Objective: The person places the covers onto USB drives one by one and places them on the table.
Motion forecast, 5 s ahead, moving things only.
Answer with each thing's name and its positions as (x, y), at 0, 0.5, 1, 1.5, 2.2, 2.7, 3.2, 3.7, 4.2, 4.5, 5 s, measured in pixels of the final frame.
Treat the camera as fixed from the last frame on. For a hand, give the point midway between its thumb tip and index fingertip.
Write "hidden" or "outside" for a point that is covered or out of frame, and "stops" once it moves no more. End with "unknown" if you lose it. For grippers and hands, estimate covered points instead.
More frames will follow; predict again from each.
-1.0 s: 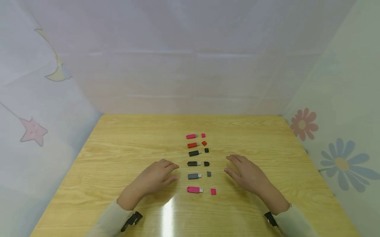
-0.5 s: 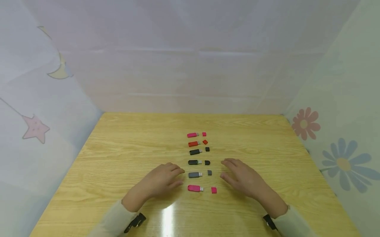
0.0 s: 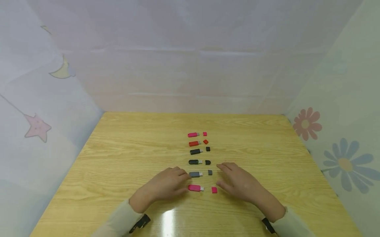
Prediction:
pink USB drive: (196, 188) (196, 188) (196, 188) (196, 188) (197, 188) (195, 184) (197, 178) (196, 173) stops
pink USB cap: (214, 190) (214, 190) (214, 190) (214, 190) (214, 189) (214, 183) (213, 174) (213, 171) (211, 171) stops
left hand: (193, 186) (196, 189) (198, 191) (198, 192) (197, 191) (195, 187) (199, 180) (198, 174) stops
right hand: (220, 176) (217, 184) (217, 190) (217, 193) (218, 191) (217, 187) (215, 176) (216, 172) (213, 172) stops

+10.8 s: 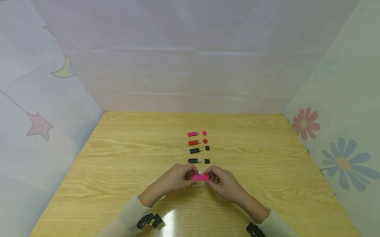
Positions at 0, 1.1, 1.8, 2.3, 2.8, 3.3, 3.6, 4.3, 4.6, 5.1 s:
pink USB drive: (198, 178) (199, 183) (199, 186) stops
pink USB cap: (207, 178) (207, 183) (206, 186) stops
left hand: (201, 181) (200, 185) (200, 188) (200, 188) (200, 189) (201, 189) (201, 189) (199, 177) stops
right hand: (208, 180) (209, 186) (209, 188) (209, 188) (209, 188) (209, 189) (208, 189) (213, 176) stops

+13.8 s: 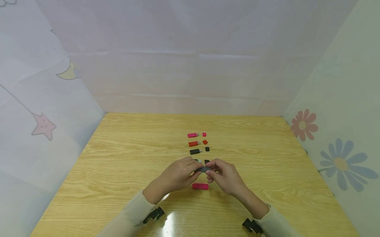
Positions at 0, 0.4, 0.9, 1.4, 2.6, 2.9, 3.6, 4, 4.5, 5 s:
left hand: (206, 172) (206, 172) (206, 172) (205, 171) (203, 172) (203, 173) (203, 173) (202, 173) (202, 173) (199, 167)

